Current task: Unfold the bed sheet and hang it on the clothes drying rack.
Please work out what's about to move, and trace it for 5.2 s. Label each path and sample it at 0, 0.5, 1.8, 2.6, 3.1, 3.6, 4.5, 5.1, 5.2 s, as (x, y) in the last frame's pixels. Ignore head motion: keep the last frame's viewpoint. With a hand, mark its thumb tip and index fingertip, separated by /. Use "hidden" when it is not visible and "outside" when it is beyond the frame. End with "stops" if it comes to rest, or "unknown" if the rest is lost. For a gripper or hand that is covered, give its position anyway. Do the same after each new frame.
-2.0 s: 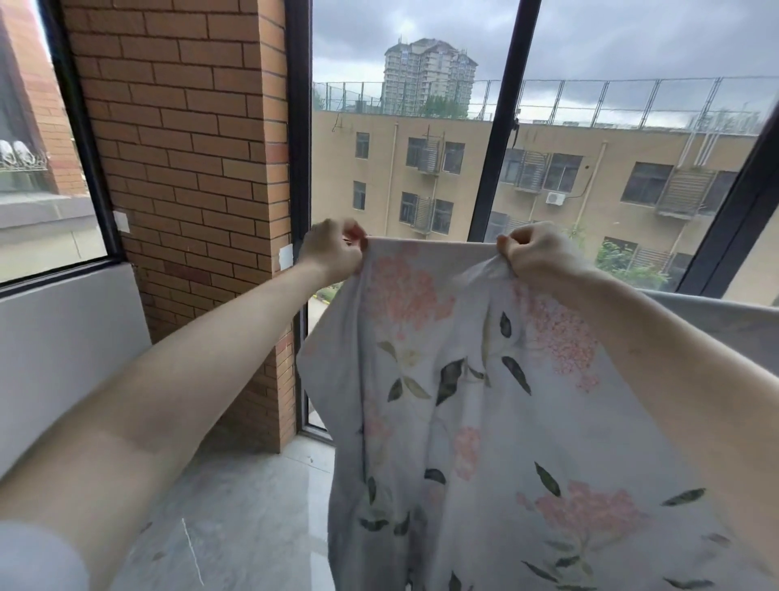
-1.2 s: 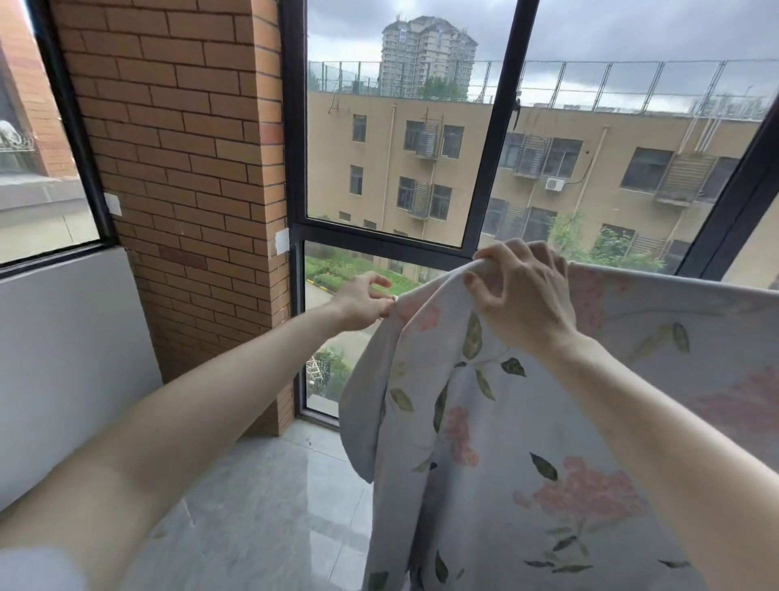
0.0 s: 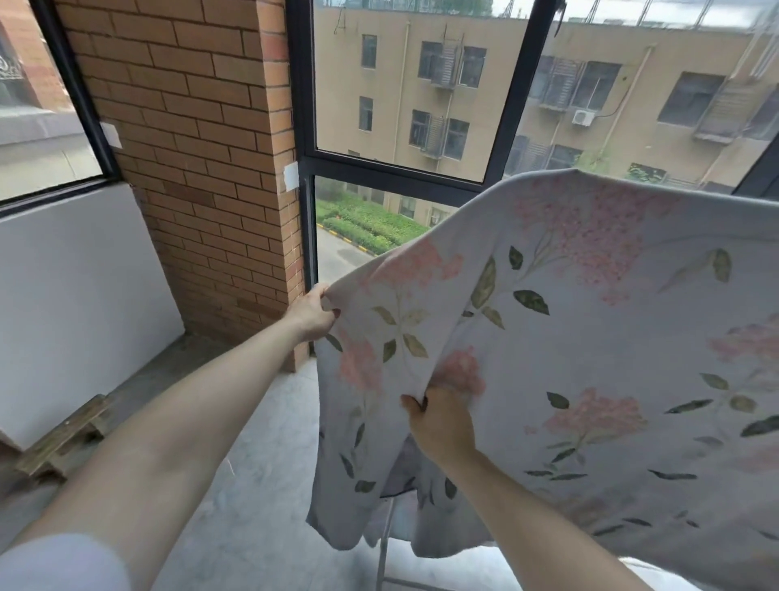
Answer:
white floral bed sheet: (572, 359) (587, 365) (510, 373) (453, 416) (446, 425) (438, 441) (467, 410) stops
left hand: (335, 310)/(333, 290) (425, 411)/(407, 371) (390, 484)/(376, 454) (377, 487)/(370, 512) (363, 516)/(367, 529) (344, 526)/(345, 544) (427, 588)/(425, 582) (521, 565)/(499, 569) (527, 563)/(501, 569)
right hand: (405, 395)/(414, 416) (443, 492)/(457, 470) (455, 517)/(468, 549) (443, 522)/(440, 529) (456, 547)/(446, 570) (457, 572)/outside outside (605, 588)/outside (608, 583)/outside

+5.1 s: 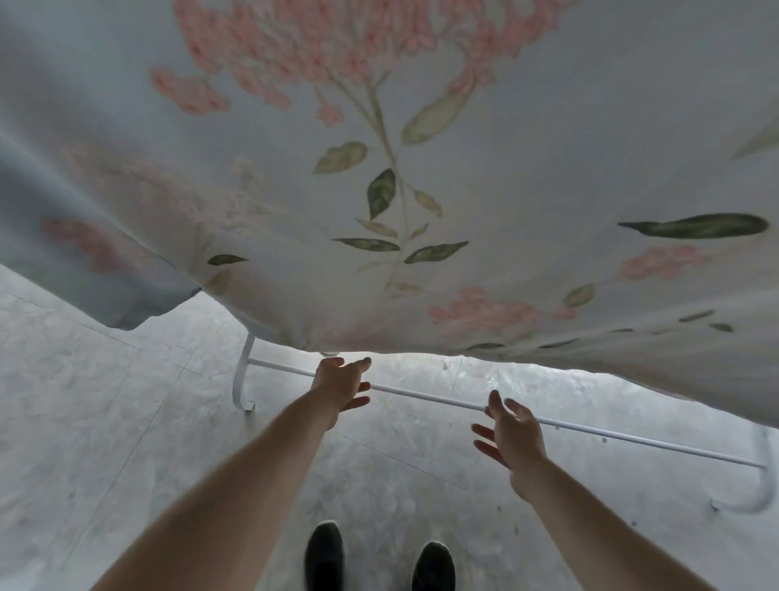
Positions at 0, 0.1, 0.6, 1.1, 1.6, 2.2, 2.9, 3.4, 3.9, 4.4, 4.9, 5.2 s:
white floral bed sheet: (414, 177) (414, 177) (434, 217) (425, 228) (454, 221) (536, 196) (536, 196) (536, 196) (737, 282) (712, 288) outside outside
left hand: (369, 358)/(347, 361) (386, 354)/(358, 359) (388, 339)/(390, 340) (387, 341)/(390, 352) (396, 372)/(387, 392) (617, 427)/(613, 419) (761, 446)/(746, 441) (723, 412)/(705, 413) (689, 398)/(696, 408) (670, 400)/(678, 409) outside/(775, 451) outside
right hand: (491, 392)/(502, 396) (503, 383)/(512, 393) (504, 335)/(505, 338) (496, 384)/(500, 393) (503, 419)/(504, 425) (713, 484)/(718, 473) outside outside outside (758, 433)/(756, 438) outside outside

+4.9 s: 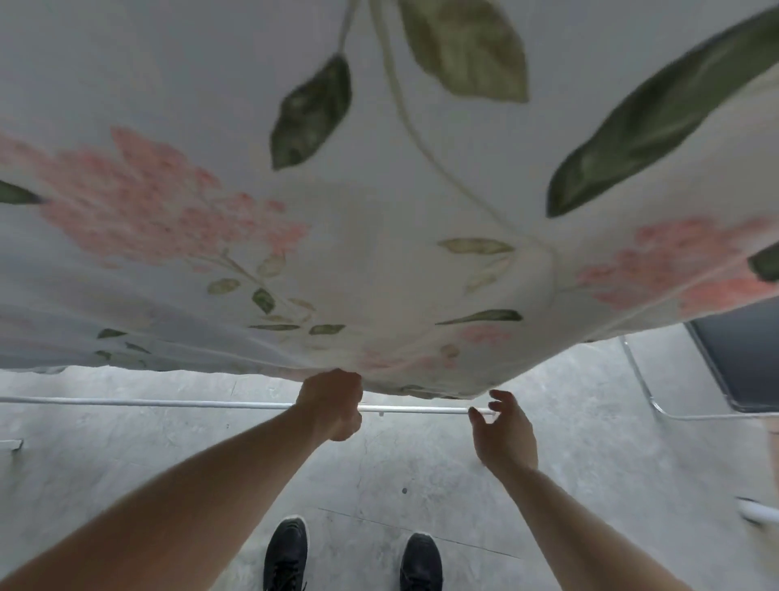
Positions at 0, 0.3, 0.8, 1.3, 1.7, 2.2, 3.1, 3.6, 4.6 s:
white floral bed sheet: (365, 189) (327, 45) outside hidden outside outside outside outside outside
left hand: (354, 409)/(354, 399) (407, 409)/(412, 374) unknown
right hand: (474, 406)/(491, 392) (549, 403)/(582, 361) unknown

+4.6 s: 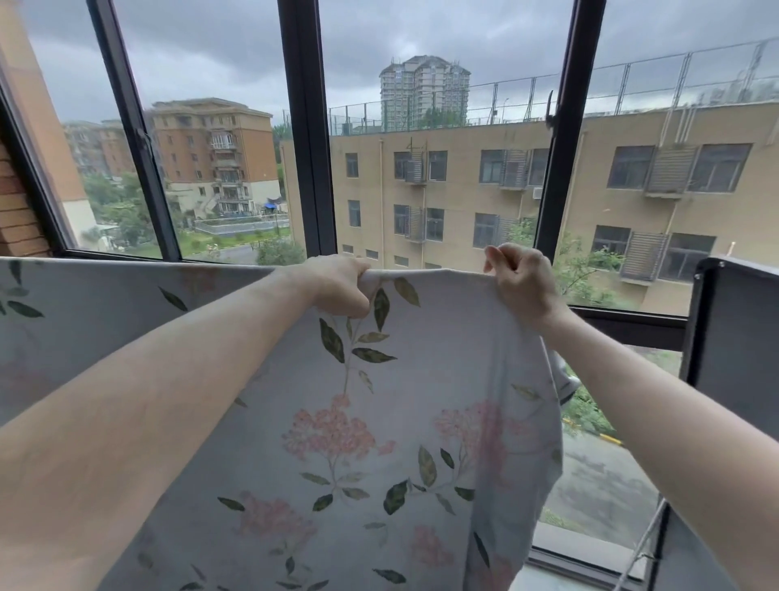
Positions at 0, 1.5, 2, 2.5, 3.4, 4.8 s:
white floral bed sheet: (280, 426) (98, 377) (98, 377) (98, 377) (98, 377) (62, 418)
left hand: (355, 307)/(362, 294) outside outside outside outside outside
right hand: (488, 247)/(489, 275) (15, 395)/(22, 356) outside outside outside outside

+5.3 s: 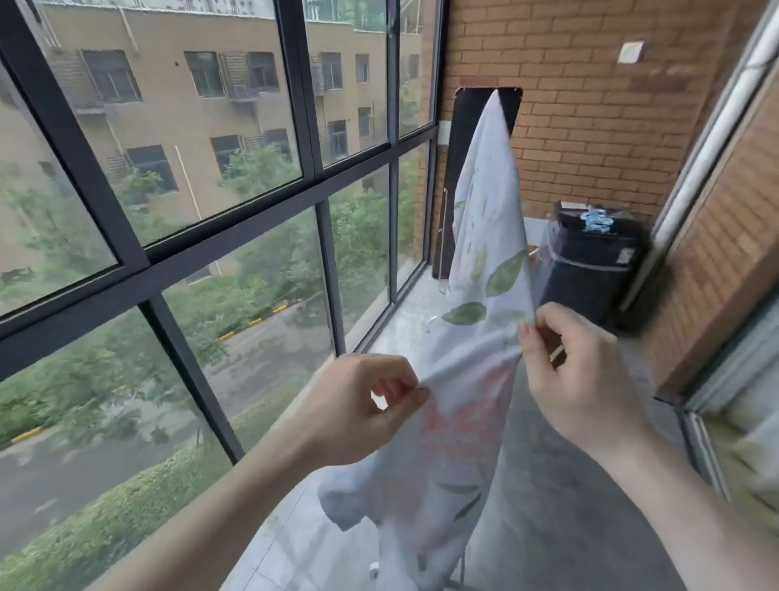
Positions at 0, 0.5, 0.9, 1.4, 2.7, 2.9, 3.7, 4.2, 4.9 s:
white floral bed sheet: (469, 347) (469, 363) (478, 342) (470, 342) (490, 326) (494, 334) (523, 358) (513, 330) (424, 261)
left hand: (423, 386)/(411, 400) (410, 362)/(415, 335) (441, 350)/(433, 324) (396, 356)/(377, 368) (320, 397)/(329, 397) (288, 393)/(298, 391) (350, 341)/(358, 340) (389, 331)/(399, 334) (441, 231)/(458, 220)
right hand: (527, 320)/(546, 351) (495, 356)/(511, 357) (472, 352)/(486, 364) (495, 373)/(543, 413) (418, 513)/(452, 506) (331, 519)/(360, 518) (346, 450)/(369, 454) (358, 442)/(372, 446) (419, 310)/(420, 302)

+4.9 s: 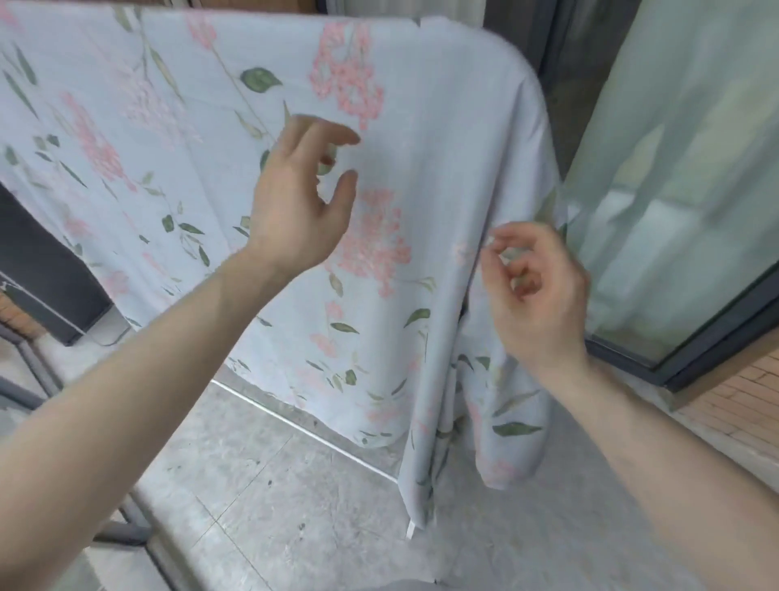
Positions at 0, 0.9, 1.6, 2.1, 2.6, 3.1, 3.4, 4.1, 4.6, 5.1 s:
white floral bed sheet: (353, 232) (380, 217) (400, 280) (363, 298) (335, 325) (315, 341) (339, 321) (317, 239) stops
left hand: (346, 176)/(352, 145) (400, 11)/(401, 52) (571, 109)/(509, 52) (561, 324)/(535, 338) (554, 353)/(536, 368) (546, 367)/(533, 381) (563, 390)/(550, 399) (587, 551)/(560, 540) (374, 563)/(346, 539) (106, 437)/(85, 405)
right hand: (490, 252)/(496, 240) (517, 153)/(511, 169) (535, 259)/(536, 257) (496, 329)/(499, 331) (489, 335)/(485, 339) (478, 344)/(480, 347) (504, 350)/(489, 342) (588, 472)/(546, 461) (394, 459)/(359, 427) (225, 355)/(207, 322)

